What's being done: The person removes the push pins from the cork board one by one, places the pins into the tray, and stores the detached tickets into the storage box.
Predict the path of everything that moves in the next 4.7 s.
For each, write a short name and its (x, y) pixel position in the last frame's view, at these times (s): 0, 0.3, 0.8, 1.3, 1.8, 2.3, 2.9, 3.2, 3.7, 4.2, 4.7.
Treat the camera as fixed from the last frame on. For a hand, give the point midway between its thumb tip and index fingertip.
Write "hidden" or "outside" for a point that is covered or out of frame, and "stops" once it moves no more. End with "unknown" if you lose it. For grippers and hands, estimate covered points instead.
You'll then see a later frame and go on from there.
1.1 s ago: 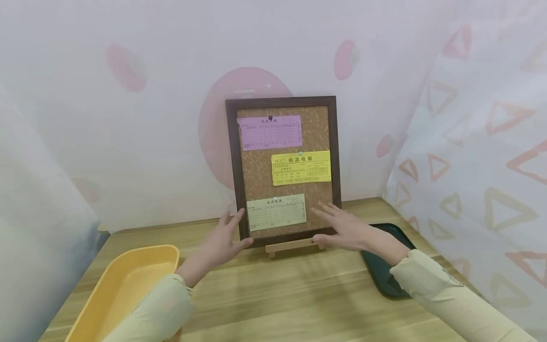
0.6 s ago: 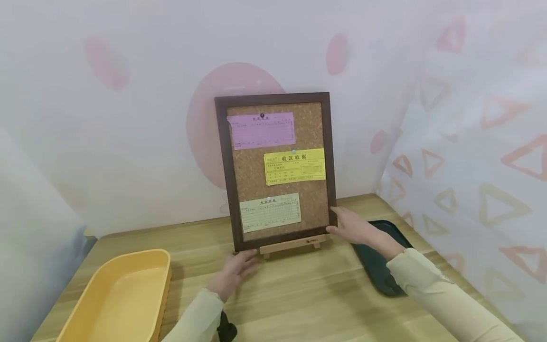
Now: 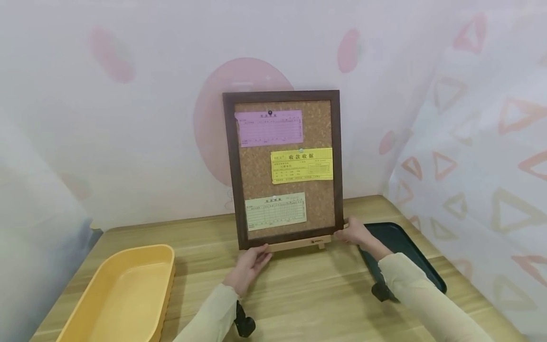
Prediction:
left hand: (257, 245) (257, 245) (257, 245) (256, 246) (255, 246) (250, 248) (231, 222) (237, 205) stops
right hand: (329, 227) (326, 229) (324, 229) (326, 229) (327, 230) (327, 230) (333, 223) (329, 202) (275, 198) (265, 200) (266, 198)

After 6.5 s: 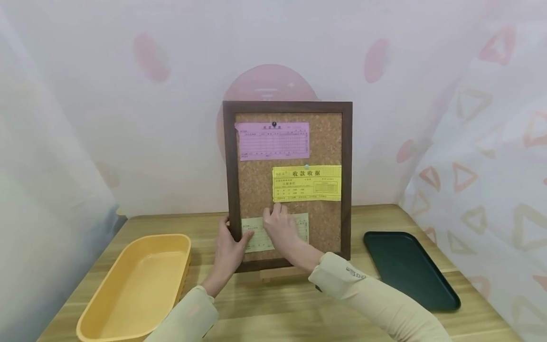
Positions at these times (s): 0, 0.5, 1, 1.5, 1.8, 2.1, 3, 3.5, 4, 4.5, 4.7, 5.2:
right hand: (263, 216) (262, 214) (261, 213) (261, 213) (261, 213) (262, 215) (276, 218) (297, 227) (304, 228) (308, 231) (315, 231) (340, 235)

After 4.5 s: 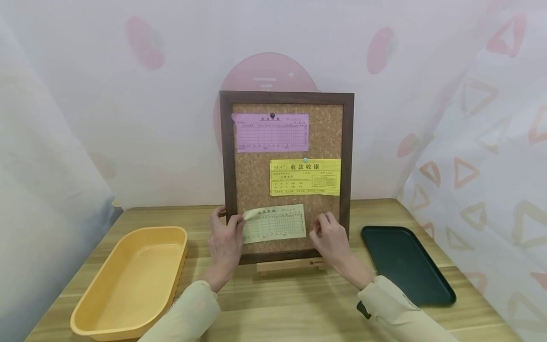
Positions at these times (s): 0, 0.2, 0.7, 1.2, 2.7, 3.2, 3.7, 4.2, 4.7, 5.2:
pale green ticket: (273, 223) (274, 225) (278, 235) (275, 222) hidden hidden (150, 275) stops
right hand: (305, 226) (312, 226) (338, 230) (363, 230) (365, 235) (365, 239) (367, 238) (365, 210) (342, 183) (321, 163)

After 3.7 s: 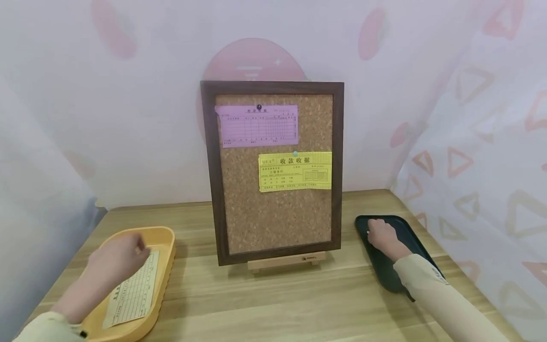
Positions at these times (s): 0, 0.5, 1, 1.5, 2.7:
left hand: (146, 245) (226, 186) (251, 174) (256, 177) unknown
right hand: (360, 231) (357, 203) (334, 177) (312, 157) unknown

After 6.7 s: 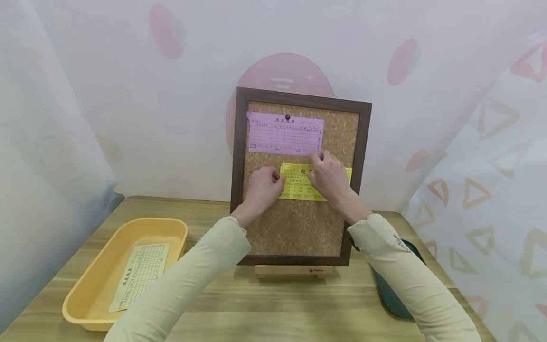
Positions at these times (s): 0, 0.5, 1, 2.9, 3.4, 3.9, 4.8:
yellow ticket: (312, 183) (313, 183) (300, 182) hidden hidden (149, 283) hidden
left hand: (273, 180) (272, 181) (257, 186) unknown
right hand: (305, 165) (313, 168) (339, 180) (372, 253) (371, 253) (377, 241) unknown

